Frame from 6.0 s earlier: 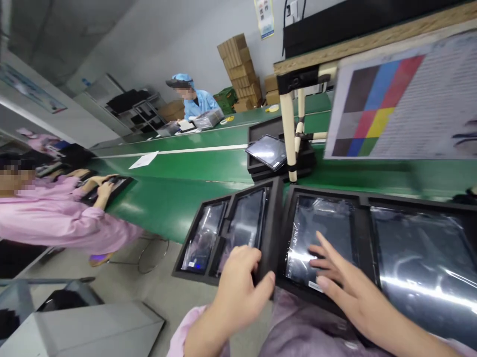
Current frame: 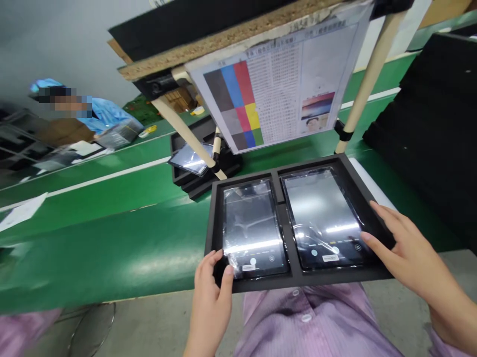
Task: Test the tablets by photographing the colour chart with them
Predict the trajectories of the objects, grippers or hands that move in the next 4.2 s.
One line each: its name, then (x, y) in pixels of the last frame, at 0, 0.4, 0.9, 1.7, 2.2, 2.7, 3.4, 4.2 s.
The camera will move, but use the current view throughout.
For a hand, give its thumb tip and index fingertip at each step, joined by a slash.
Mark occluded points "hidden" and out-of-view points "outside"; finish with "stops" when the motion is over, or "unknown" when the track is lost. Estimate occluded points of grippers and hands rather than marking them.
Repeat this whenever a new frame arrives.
black foam two-slot tray: (285, 223) (285, 223) (289, 265) stops
black tablet with protective film: (252, 226) (253, 228) (252, 229) (283, 182) (283, 180) (286, 179) (276, 207) (250, 231)
black tablet with protective film: (322, 218) (321, 219) (316, 264) stops
left hand: (206, 266)/(203, 256) (210, 257)/(201, 244) (205, 246)/(212, 225) (264, 245)/(204, 210) (264, 235)/(203, 213) (267, 234)/(203, 213) (206, 239)/(202, 211) (196, 245)/(195, 227)
right hand: (343, 232)/(348, 207) (343, 231)/(346, 209) (294, 233)/(285, 211) (310, 199)/(286, 200) (309, 201)/(285, 204) (311, 201)/(282, 199) (316, 221)/(296, 176) (330, 216)/(329, 214)

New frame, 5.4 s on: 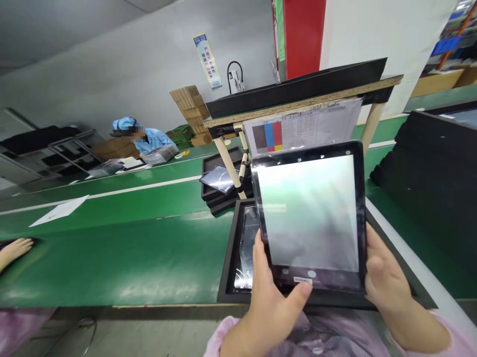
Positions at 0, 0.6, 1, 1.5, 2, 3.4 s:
black tablet with protective film: (312, 220) (308, 210) (306, 212) (302, 215) (312, 242) (336, 243)
right hand: (346, 250)/(321, 215) (330, 222)/(294, 226) (328, 224)/(291, 225) (336, 226)/(286, 215) unknown

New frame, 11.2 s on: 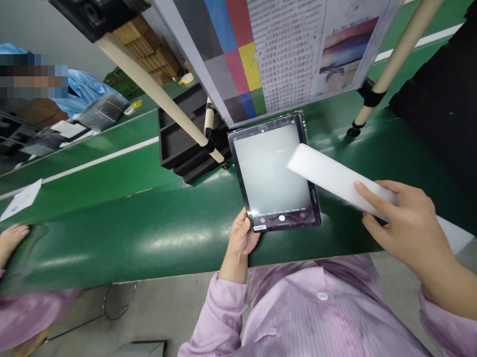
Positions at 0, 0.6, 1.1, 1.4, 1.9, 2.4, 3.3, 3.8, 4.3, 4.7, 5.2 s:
black tablet with protective film: (274, 174) (288, 188) (285, 193) (279, 190) (281, 194) (280, 192) (278, 193) (279, 197) (277, 197) (274, 193) (256, 176)
long white foam strip: (373, 198) (339, 210) (384, 203) (396, 194) (360, 183) (360, 183) (360, 183) (430, 209) (393, 201) (372, 219) (345, 206)
left hand: (233, 221)/(234, 206) (238, 231)/(243, 214) (229, 193)/(244, 195) (222, 192)/(242, 195) (225, 198)/(243, 197) (226, 192)/(241, 192) (229, 193)/(237, 186) (220, 195)/(231, 199) (219, 196)/(229, 198) (218, 193)/(230, 194) (206, 186)/(216, 185)
right hand: (350, 209)/(335, 191) (295, 200)/(303, 164) (339, 180)/(335, 158) (344, 174)/(345, 162) (286, 126)/(281, 127) (274, 131)/(277, 141) (221, 183)/(211, 183) (355, 194)/(358, 177) (358, 213)/(361, 183) (344, 223)/(330, 197) (313, 207)/(302, 190)

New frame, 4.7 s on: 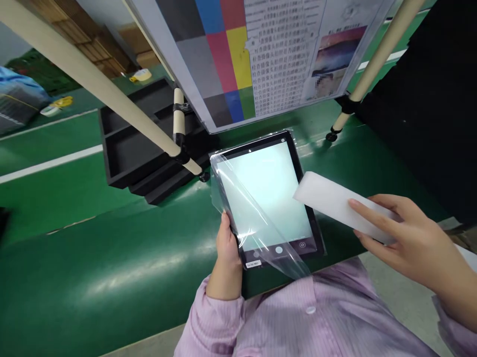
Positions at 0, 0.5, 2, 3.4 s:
black tablet with protective film: (267, 201) (244, 185) (276, 216) (268, 195)
long white foam strip: (373, 220) (344, 210) (408, 206) (408, 206)
left hand: (204, 209)/(217, 207) (187, 202)/(199, 199) (206, 211)/(229, 209) (207, 211)/(223, 202)
right hand: (344, 226)/(336, 204) (310, 213)/(298, 196) (283, 215)/(300, 153) (274, 203)/(286, 162)

